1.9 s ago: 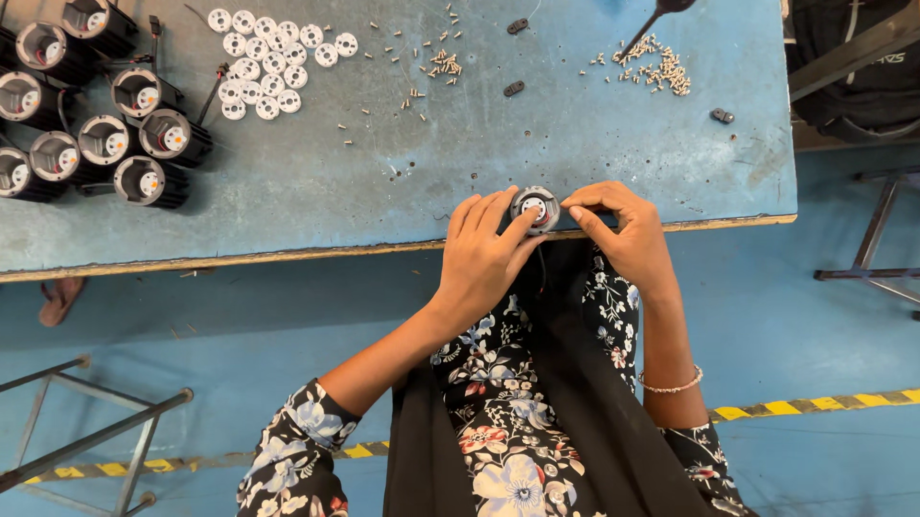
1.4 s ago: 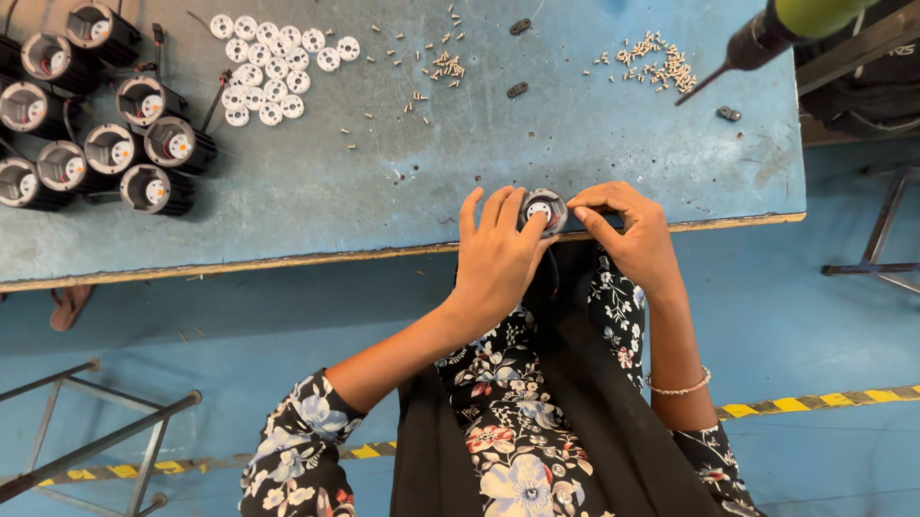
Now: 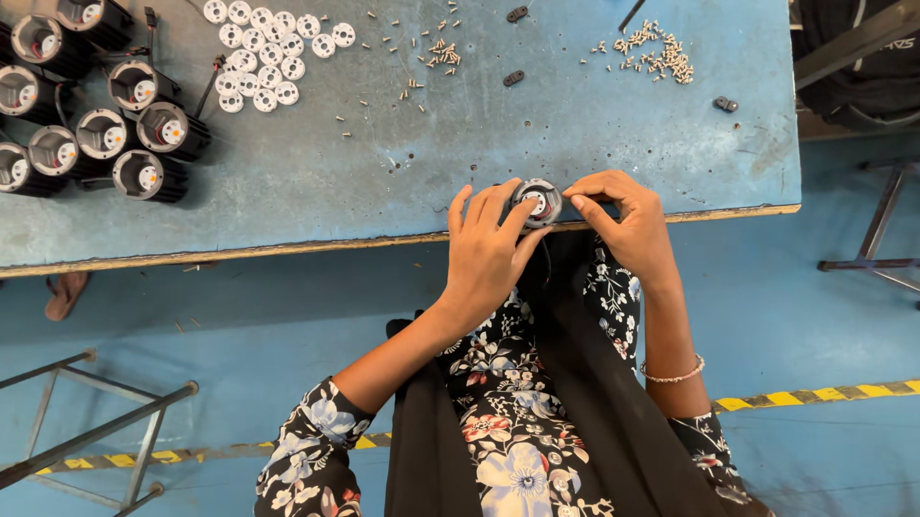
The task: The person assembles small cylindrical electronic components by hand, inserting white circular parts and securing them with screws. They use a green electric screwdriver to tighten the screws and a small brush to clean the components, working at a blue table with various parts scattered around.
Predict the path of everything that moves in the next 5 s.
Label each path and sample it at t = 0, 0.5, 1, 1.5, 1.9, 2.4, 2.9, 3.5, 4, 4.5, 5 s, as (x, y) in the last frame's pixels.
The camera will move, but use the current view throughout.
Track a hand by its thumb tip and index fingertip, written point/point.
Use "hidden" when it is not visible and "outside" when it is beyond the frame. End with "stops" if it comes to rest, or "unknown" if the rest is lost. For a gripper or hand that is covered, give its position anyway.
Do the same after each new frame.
green electric screwdriver: (632, 14) (632, 14) (632, 14) (632, 14) (632, 14) (632, 14) (632, 14) outside outside outside (757, 50)
small silver screw: (562, 194) (559, 194) (561, 195) (558, 190) (560, 176) (621, 50) (655, 70) (711, 77) (676, 70) (640, 111) (654, 154)
left hand: (543, 232)/(532, 199) (540, 233)/(532, 201) (540, 238)/(530, 199) (526, 227)/(529, 197) (519, 219)/(529, 188) (530, 216)/(533, 185) (541, 230)/(542, 194) (538, 230)/(540, 201) (536, 228)/(538, 199) (537, 230)/(539, 196) (545, 231)/(547, 197)
right hand: (577, 199)/(572, 194) (576, 201)/(570, 195) (577, 200)/(571, 194) (573, 195)/(569, 190) (575, 181)/(572, 174) (623, 64)/(623, 49) (641, 59)/(643, 57) (707, 79)/(704, 74) (669, 73)/(689, 70) (648, 130)/(665, 91) (832, 17)/(779, 10)

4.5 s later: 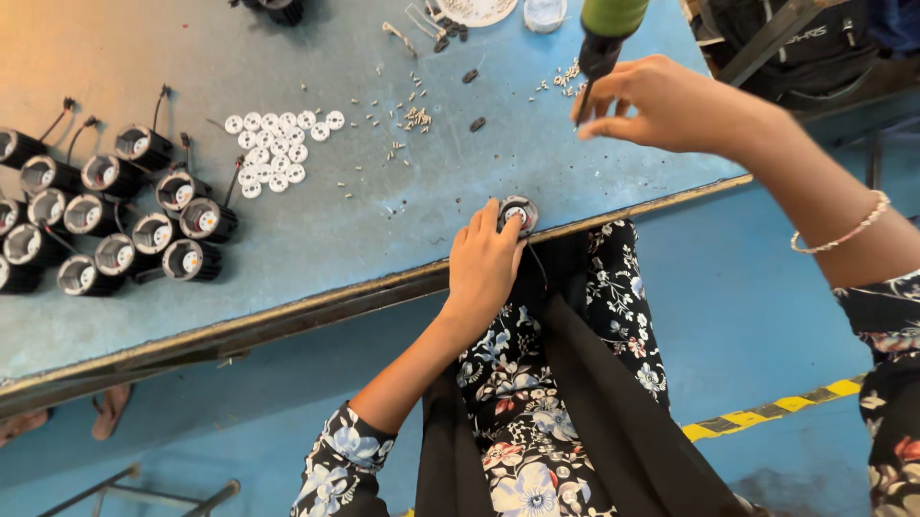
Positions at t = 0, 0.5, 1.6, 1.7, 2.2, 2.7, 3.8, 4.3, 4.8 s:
green electric screwdriver: (609, 26) (631, 56) (612, 86) (611, 88) (609, 92) (614, 93) (628, 67) (612, 53) (617, 64)
small silver screw: (575, 126) (585, 150) (493, 182) (493, 182) hidden hidden hidden hidden hidden
right hand: (584, 138)/(592, 109) (668, 25)/(643, 31) (626, 101)/(565, 109) (621, 102)/(563, 111) (593, 107)/(557, 119) (616, 103)/(564, 113) (615, 109)/(559, 127) (599, 110)/(551, 110) (579, 131)/(554, 107)

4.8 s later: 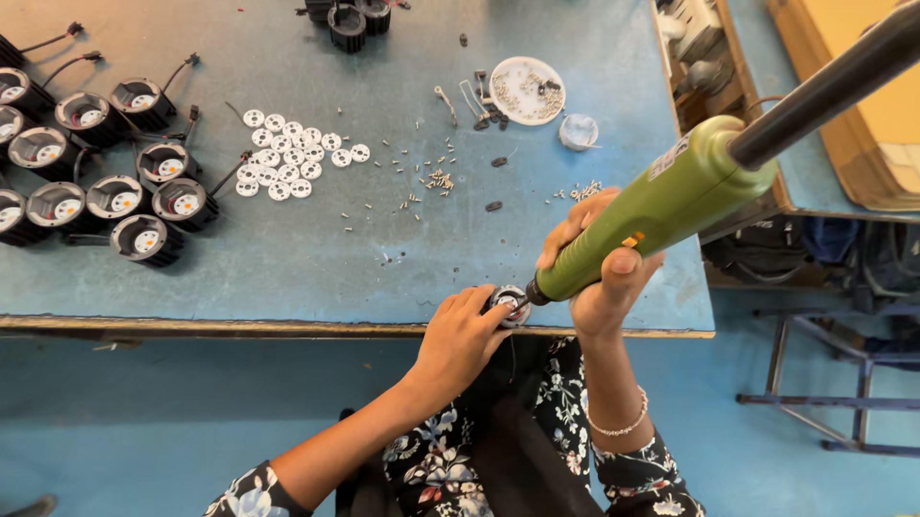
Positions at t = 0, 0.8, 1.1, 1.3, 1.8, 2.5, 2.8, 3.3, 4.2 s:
green electric screwdriver: (658, 208) (648, 195) (643, 235) (646, 234) (641, 237) (629, 229) (625, 230) (628, 226) (636, 223)
right hand: (627, 262)/(590, 222) (605, 241)/(594, 207) (623, 266)/(580, 229) (632, 272)/(582, 230) (626, 276)/(579, 235) (634, 267)/(580, 229) (631, 258)/(577, 230) (655, 246)/(585, 220) (656, 245)/(589, 220)

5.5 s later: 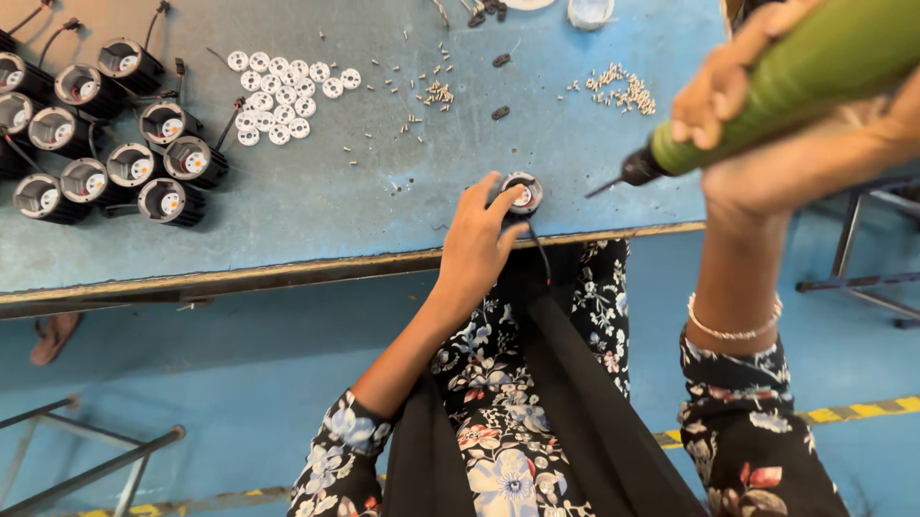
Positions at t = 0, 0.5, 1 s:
green electric screwdriver: (798, 79) (822, 143) outside
left hand: (527, 224)/(518, 185) outside (567, 91)/(558, 77)
right hand: outside/(766, 83) outside/(813, 132) outside/(845, 143)

